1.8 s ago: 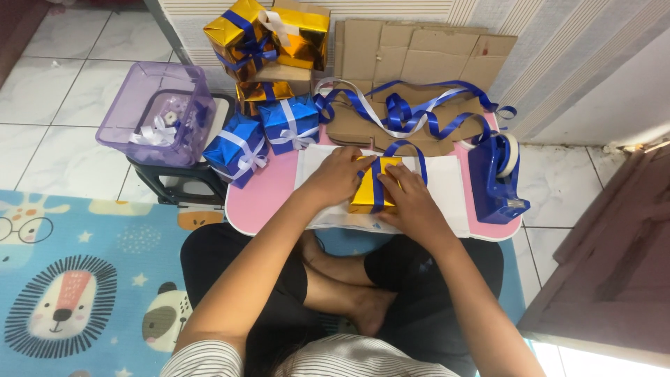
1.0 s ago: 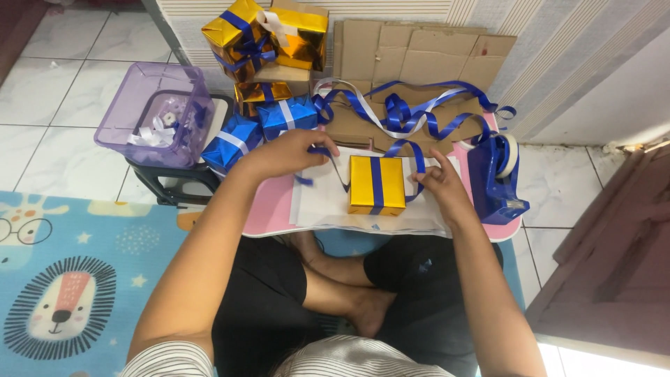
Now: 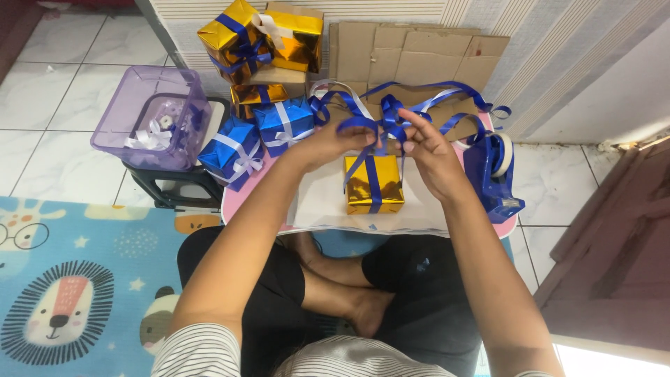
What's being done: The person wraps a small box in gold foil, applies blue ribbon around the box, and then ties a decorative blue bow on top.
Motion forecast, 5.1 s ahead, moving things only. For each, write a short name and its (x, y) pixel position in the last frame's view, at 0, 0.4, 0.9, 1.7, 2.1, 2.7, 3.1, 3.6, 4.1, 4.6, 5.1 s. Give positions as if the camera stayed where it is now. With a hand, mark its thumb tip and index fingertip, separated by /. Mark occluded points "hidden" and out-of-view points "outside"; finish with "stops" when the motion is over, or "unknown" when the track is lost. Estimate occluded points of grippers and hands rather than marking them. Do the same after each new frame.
left hand: (383, 139)/(381, 136) (382, 145)/(388, 147) (386, 146)/(392, 149) (379, 212)/(364, 148) (377, 213)/(366, 161) (382, 216)/(376, 161) (393, 210)/(383, 171) (391, 213)/(382, 171) (378, 159)/(381, 137) (386, 149)/(398, 149) (386, 151)/(388, 151)
right hand: (404, 148)/(402, 109) (396, 140)/(398, 99) (384, 141)/(371, 120) (385, 126)/(381, 132) (380, 119)/(379, 126) (389, 123)/(386, 128) (388, 125)/(384, 131) stops

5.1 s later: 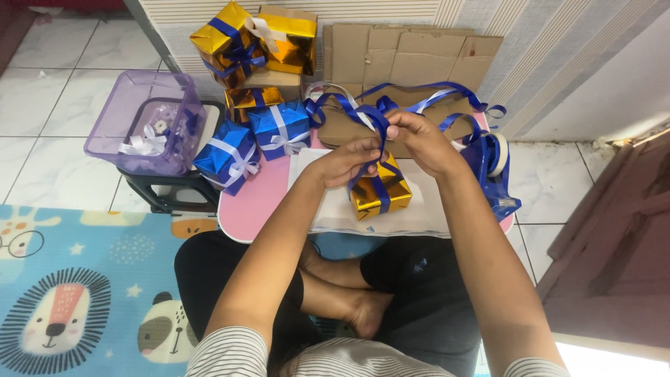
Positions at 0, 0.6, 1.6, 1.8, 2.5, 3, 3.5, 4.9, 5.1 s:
blue satin ribbon piece: (381, 149) (387, 155) (380, 153) (386, 160) (379, 161) stops
left hand: (381, 151)/(383, 151) (378, 152)/(375, 154) (377, 151)/(376, 148) (381, 153)/(380, 150) (374, 159)/(378, 150) (373, 145)/(363, 141) (379, 162)/(371, 156) (371, 163)/(370, 151) (365, 153)/(367, 147)
right hand: (384, 130)/(382, 134) (393, 146)/(388, 128) (394, 151)/(396, 145) (392, 146)/(393, 147) (388, 153)/(388, 150) (391, 156)/(385, 154) (392, 154)/(389, 150) (388, 149)/(390, 156) (389, 152)/(389, 157)

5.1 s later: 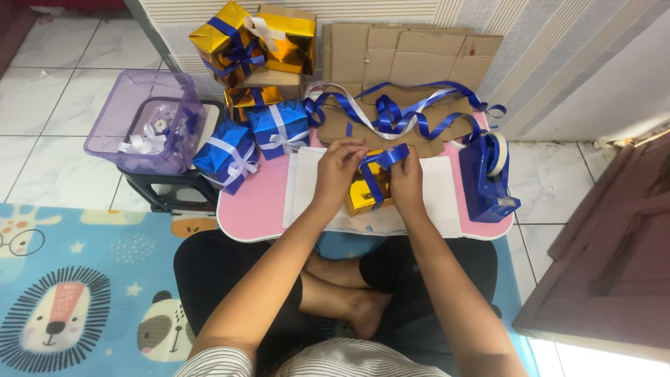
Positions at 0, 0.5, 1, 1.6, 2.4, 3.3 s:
blue satin ribbon piece: (375, 162) (370, 168) (369, 172) (369, 173) (370, 172) (371, 182)
left hand: (365, 156)/(368, 150) (337, 161)/(314, 123) (330, 166)/(312, 139) (335, 171)/(342, 162) (338, 171)/(340, 159) (348, 175)/(348, 170)
right hand: (390, 154)/(390, 159) (403, 161)/(405, 161) (400, 173)/(401, 174) (398, 172)/(400, 173) (400, 179)/(393, 167) (406, 177)/(393, 184)

